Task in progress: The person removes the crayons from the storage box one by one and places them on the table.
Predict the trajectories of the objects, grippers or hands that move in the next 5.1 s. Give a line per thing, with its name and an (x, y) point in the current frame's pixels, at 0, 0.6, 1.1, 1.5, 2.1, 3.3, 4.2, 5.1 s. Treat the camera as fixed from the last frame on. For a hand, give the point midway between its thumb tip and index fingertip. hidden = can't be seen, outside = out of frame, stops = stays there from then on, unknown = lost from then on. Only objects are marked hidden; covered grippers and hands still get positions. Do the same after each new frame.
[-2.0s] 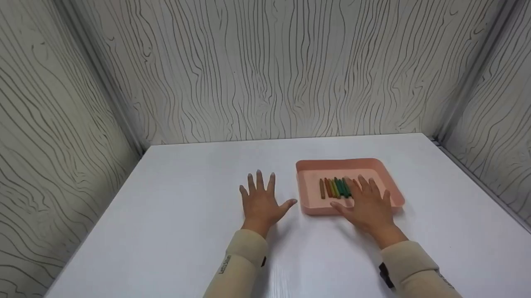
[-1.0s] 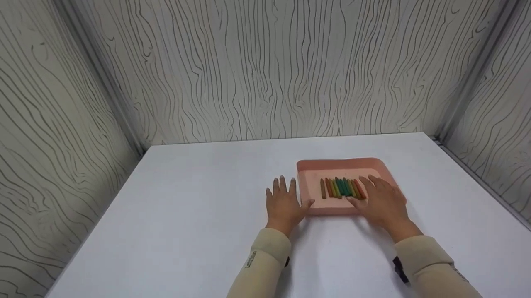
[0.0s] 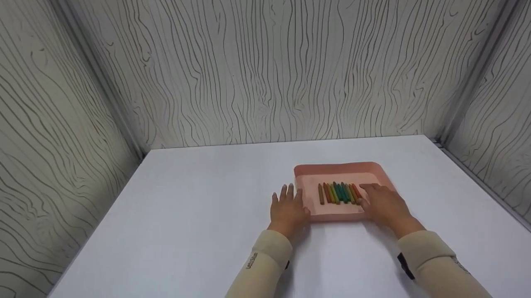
pink plastic tray: (346, 191) (338, 198) (329, 203) (322, 209) (314, 215) (299, 221) (295, 222) (295, 222)
red crayon: (357, 193) (350, 199) (341, 204) (335, 208) (328, 212) (312, 214) (344, 201) (352, 219)
olive-brown crayon: (353, 195) (346, 200) (338, 206) (333, 211) (325, 217) (310, 224) (304, 225) (304, 225)
yellow-green crayon: (348, 193) (342, 199) (335, 206) (329, 211) (321, 216) (306, 223) (299, 223) (299, 223)
dark green crayon: (345, 193) (338, 199) (331, 205) (325, 210) (317, 215) (301, 221) (295, 222) (295, 222)
left hand: (309, 204) (299, 211) (290, 217) (282, 224) (274, 230) (255, 235) (248, 237) (248, 236)
right hand: (366, 200) (359, 204) (348, 207) (345, 212) (335, 221) (317, 221) (350, 204) (357, 224)

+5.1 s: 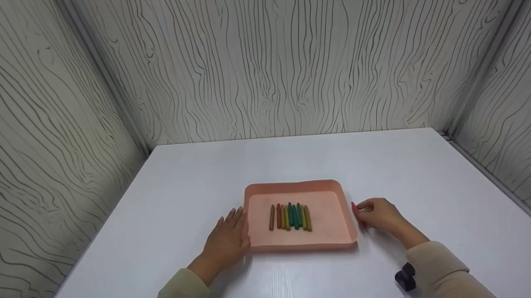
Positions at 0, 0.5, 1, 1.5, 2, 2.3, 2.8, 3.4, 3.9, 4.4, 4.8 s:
right hand: (362, 218) (362, 222) (363, 220) (368, 215) (375, 201) (375, 194) (361, 186) (333, 195) (320, 204) (317, 212) (315, 217)

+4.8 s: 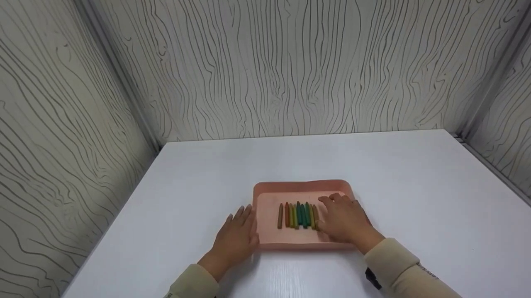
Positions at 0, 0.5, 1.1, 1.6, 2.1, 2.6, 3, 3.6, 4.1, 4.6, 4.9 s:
olive-brown crayon: (316, 216) (316, 216) (316, 214) (318, 214) (318, 214) (320, 210) (326, 201) (351, 194) (374, 201) (374, 213) (374, 216)
right hand: (324, 217) (322, 224) (322, 227) (325, 226) (326, 226) (328, 221) (334, 212) (358, 203) (382, 212) (383, 223) (382, 226)

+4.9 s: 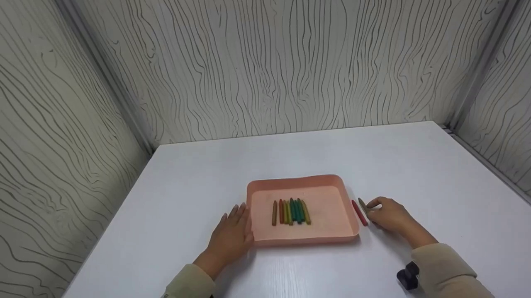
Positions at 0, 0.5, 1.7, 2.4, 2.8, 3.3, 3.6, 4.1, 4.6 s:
right hand: (374, 218) (373, 220) (385, 196) (378, 180) (364, 173) (342, 179) (331, 187) (318, 197) (314, 207)

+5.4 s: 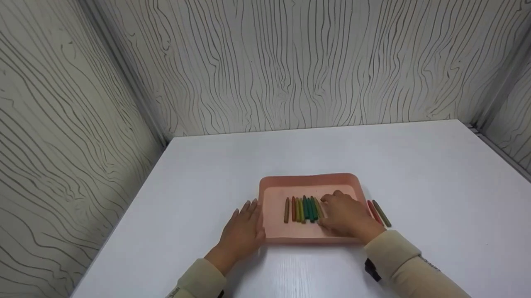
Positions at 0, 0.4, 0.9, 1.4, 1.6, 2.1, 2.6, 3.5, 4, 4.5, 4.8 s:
yellow-green crayon: (319, 209) (320, 208) (320, 206) (321, 199) (324, 194) (343, 188) (366, 185) (387, 208) (386, 211) stops
right hand: (326, 217) (329, 220) (328, 217) (327, 209) (331, 204) (349, 196) (374, 196) (394, 217) stops

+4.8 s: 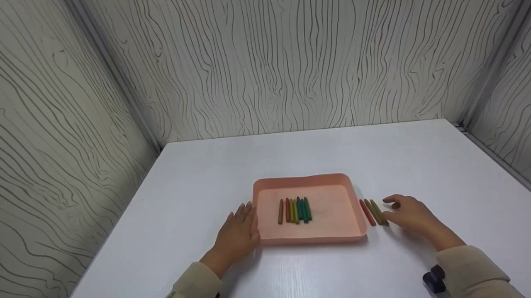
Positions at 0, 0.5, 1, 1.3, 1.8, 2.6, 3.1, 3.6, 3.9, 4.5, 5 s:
right hand: (388, 215) (397, 202) (398, 191) (390, 185) (372, 180) (334, 188) (322, 196) (316, 203) (314, 207) (314, 211) (315, 216)

